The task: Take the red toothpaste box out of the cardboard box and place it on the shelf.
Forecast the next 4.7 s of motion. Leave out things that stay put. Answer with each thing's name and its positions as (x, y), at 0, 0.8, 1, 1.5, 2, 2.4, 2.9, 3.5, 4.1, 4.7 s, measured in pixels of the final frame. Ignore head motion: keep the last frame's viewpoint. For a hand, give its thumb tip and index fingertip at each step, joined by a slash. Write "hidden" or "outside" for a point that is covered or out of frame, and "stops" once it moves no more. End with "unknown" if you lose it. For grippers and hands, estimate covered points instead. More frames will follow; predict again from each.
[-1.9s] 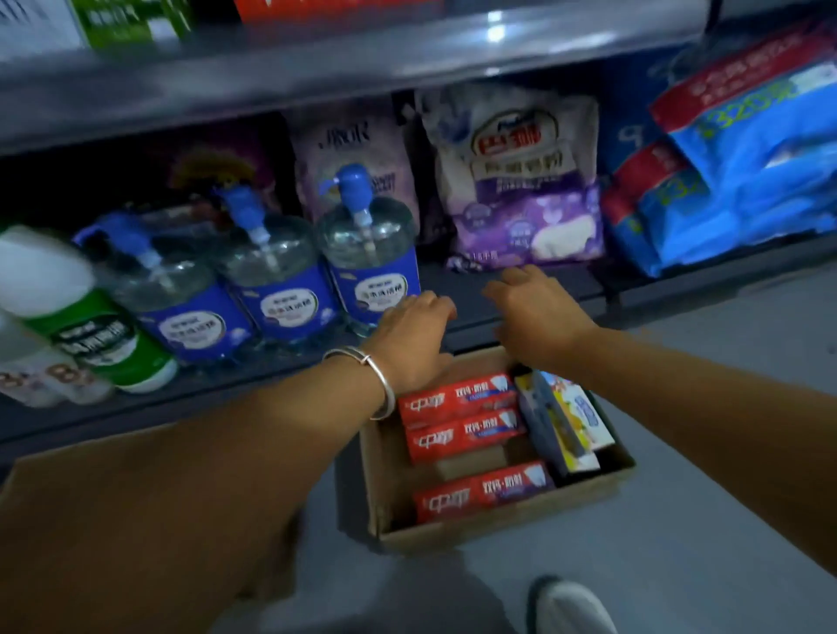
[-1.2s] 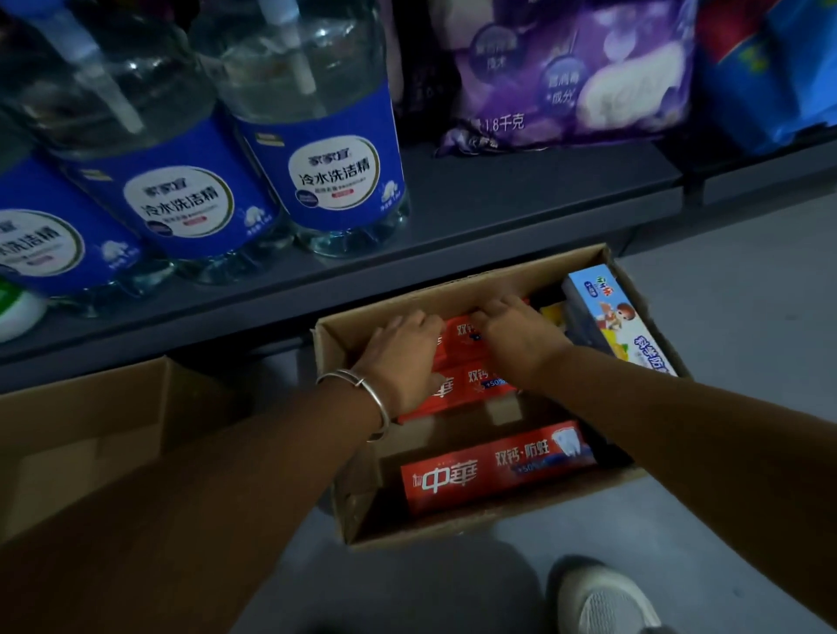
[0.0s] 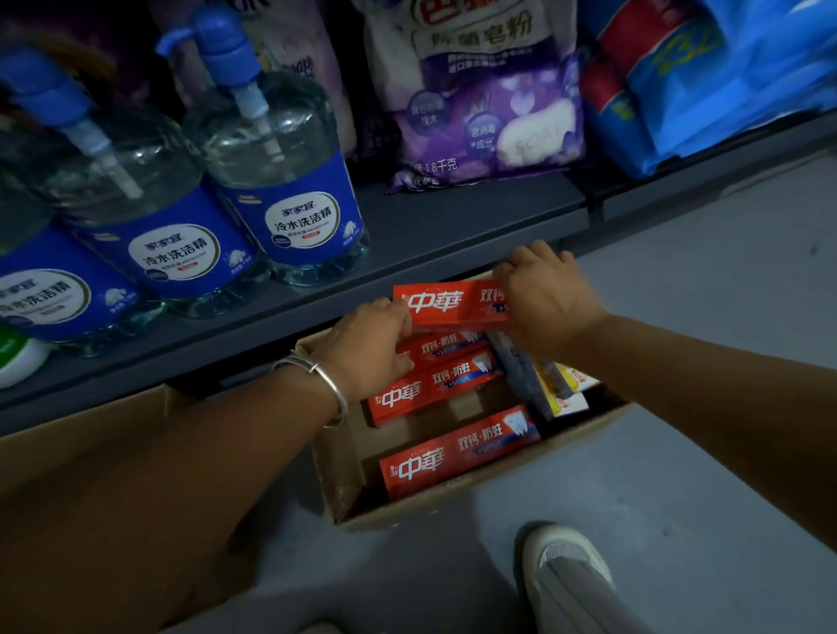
red toothpaste box: (464, 303) (443, 276) (440, 280) (436, 246) (411, 65) hidden hidden hidden hidden outside
red toothpaste box: (434, 386) (442, 381) (441, 386) (445, 347) (444, 248) (401, 84) hidden hidden hidden outside
left hand: (417, 360)/(412, 333) (425, 408)/(423, 360) (422, 411)/(424, 364) (419, 374)/(418, 326) (390, 295)/(401, 221) (288, 167)/(317, 24) unknown
right hand: (485, 321)/(493, 275) (457, 301)/(473, 251) (455, 306)/(468, 252) (467, 269)/(475, 226) (485, 126)/(488, 56) outside unknown

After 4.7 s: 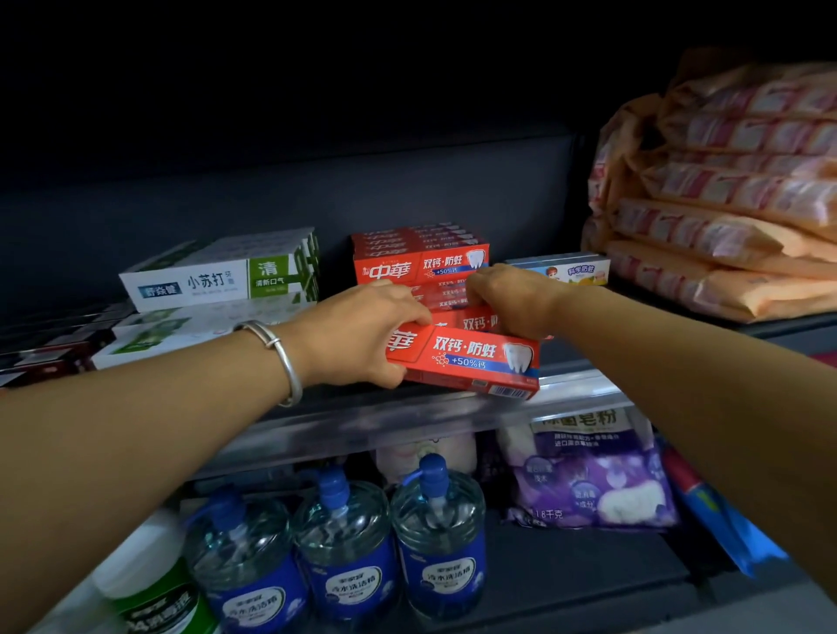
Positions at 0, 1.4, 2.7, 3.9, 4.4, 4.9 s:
red toothpaste box: (455, 322) (456, 344) (456, 344) (456, 344) (456, 344) hidden
red toothpaste box: (452, 354) (457, 321) (416, 273) (420, 278) (437, 306) hidden
left hand: (416, 366)/(441, 307) (423, 344)/(443, 280) (439, 308)/(442, 289) (455, 330)/(441, 301) (521, 457)/(507, 395) outside/(541, 584)
right hand: (471, 316)/(466, 305) (432, 287)/(448, 306) (437, 263)/(424, 245) (460, 286)/(441, 255) (547, 467)/(529, 416) outside/(560, 600)

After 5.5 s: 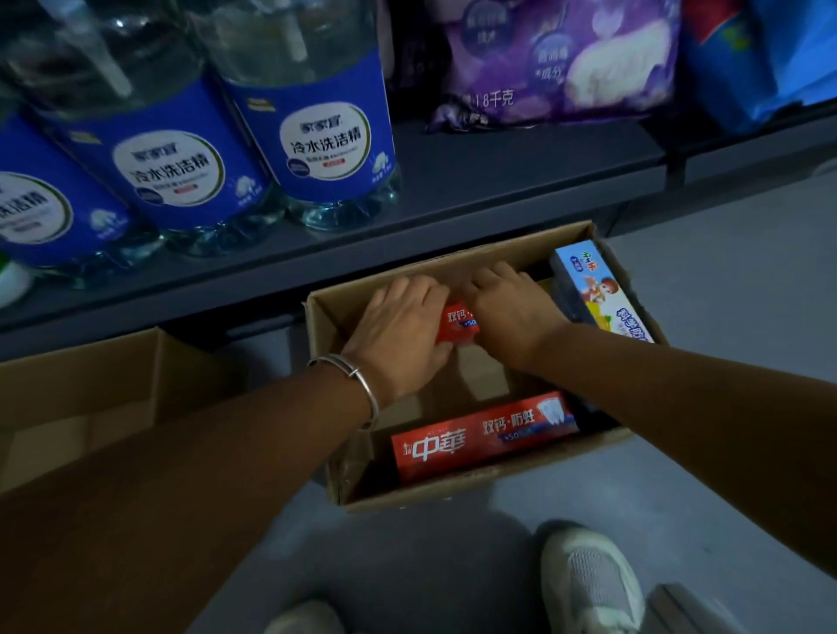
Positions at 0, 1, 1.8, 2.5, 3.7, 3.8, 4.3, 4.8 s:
red toothpaste box: (447, 323) (439, 331) (492, 286) (468, 295) outside outside hidden hidden
red toothpaste box: (484, 435) (484, 435) (485, 436) (484, 429) (519, 249) (523, 165) hidden hidden
left hand: (460, 333)/(457, 275) (445, 333)/(446, 285) (480, 434)/(482, 382) (477, 451)/(486, 404) (464, 314)/(491, 209) (441, 256)/(474, 138) unknown
right hand: (464, 332)/(452, 283) (453, 340)/(449, 306) (497, 314)/(526, 267) (480, 313)/(493, 262) (518, 31)/outside outside unknown

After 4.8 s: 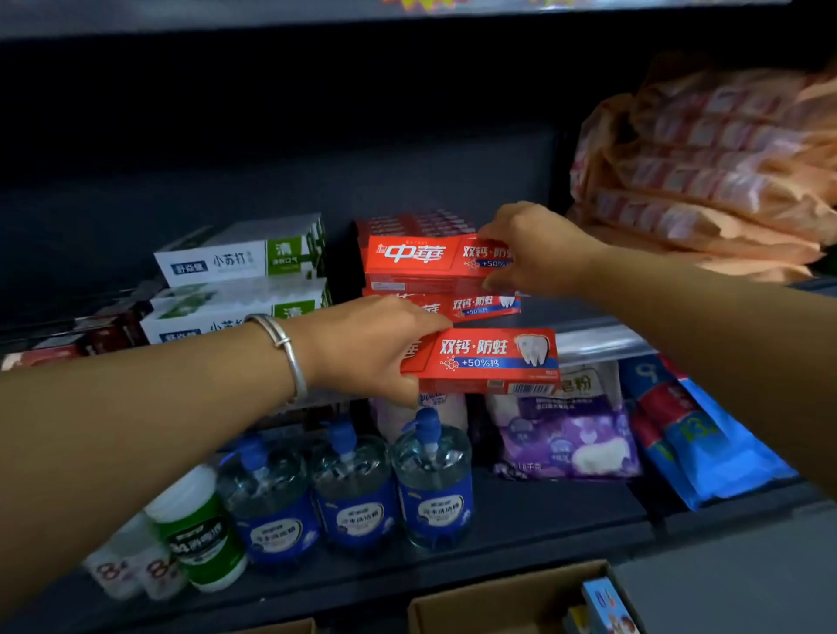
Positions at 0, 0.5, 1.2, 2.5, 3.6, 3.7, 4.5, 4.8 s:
red toothpaste box: (447, 263) (441, 296) (448, 315) (455, 321) stops
red toothpaste box: (460, 361) (439, 344) (442, 346) (436, 278) (416, 262) (417, 262) (420, 264) (423, 265)
left hand: (424, 388)/(455, 324) (403, 365)/(434, 322) (408, 363)/(442, 313) (418, 306)/(435, 256) (419, 281)/(434, 256) (421, 282)/(433, 259) (444, 296)/(440, 276) (479, 352)/(472, 320)
right hand: (475, 282)/(472, 242) (472, 312)/(466, 267) (473, 318)/(468, 290) (438, 272)/(431, 268) (440, 253)/(428, 242) (439, 254)/(427, 245) (450, 261)/(436, 242) (501, 325)/(483, 298)

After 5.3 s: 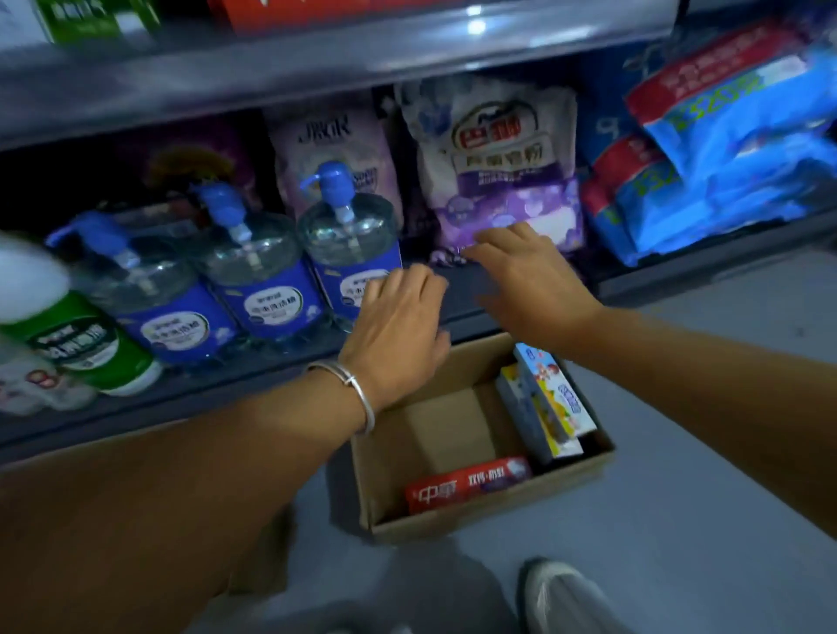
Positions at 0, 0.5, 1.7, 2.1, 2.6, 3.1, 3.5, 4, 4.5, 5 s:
red toothpaste box: (467, 484) (467, 484) (450, 461) (449, 422) (448, 357) (405, 165) outside outside outside outside
left hand: (446, 331)/(439, 287) (458, 427)/(454, 392) (449, 448)/(447, 416) (447, 428)/(443, 388) (426, 357)/(426, 315) (342, 195)/(337, 151) outside outside outside outside
right hand: (487, 299)/(472, 254) (480, 422)/(469, 393) (469, 473)/(451, 443) (471, 446)/(452, 406) (477, 384)/(459, 335) (486, 236)/(455, 165) (464, 60)/outside outside outside outside

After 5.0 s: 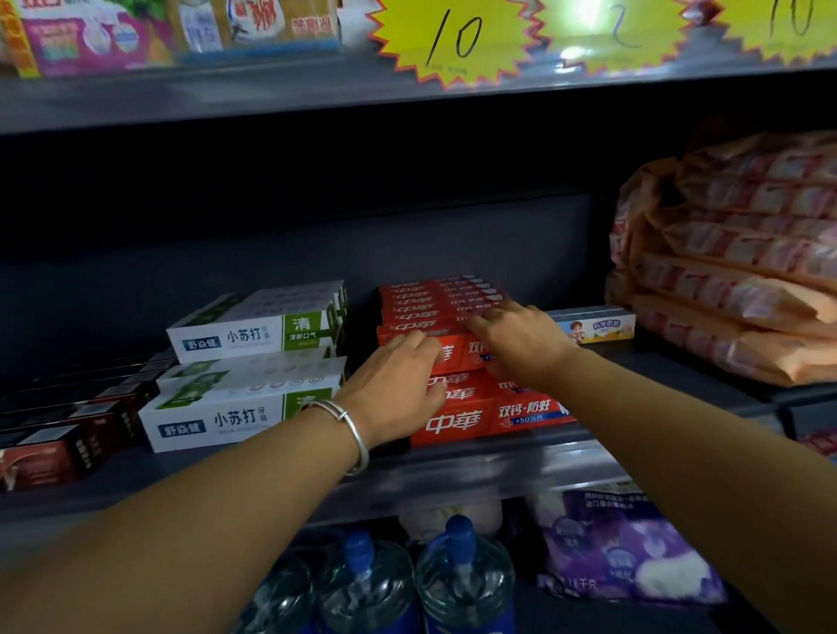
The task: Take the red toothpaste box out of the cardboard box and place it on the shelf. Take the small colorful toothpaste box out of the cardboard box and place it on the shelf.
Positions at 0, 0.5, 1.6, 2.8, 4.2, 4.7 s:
red toothpaste box: (460, 350) (457, 347) (484, 375) hidden hidden hidden
left hand: (453, 373)/(450, 350) (462, 373)/(457, 353) (579, 491)/(567, 437) outside outside outside
right hand: (482, 355)/(463, 315) (481, 348)/(467, 317) (613, 481)/(585, 432) outside outside outside

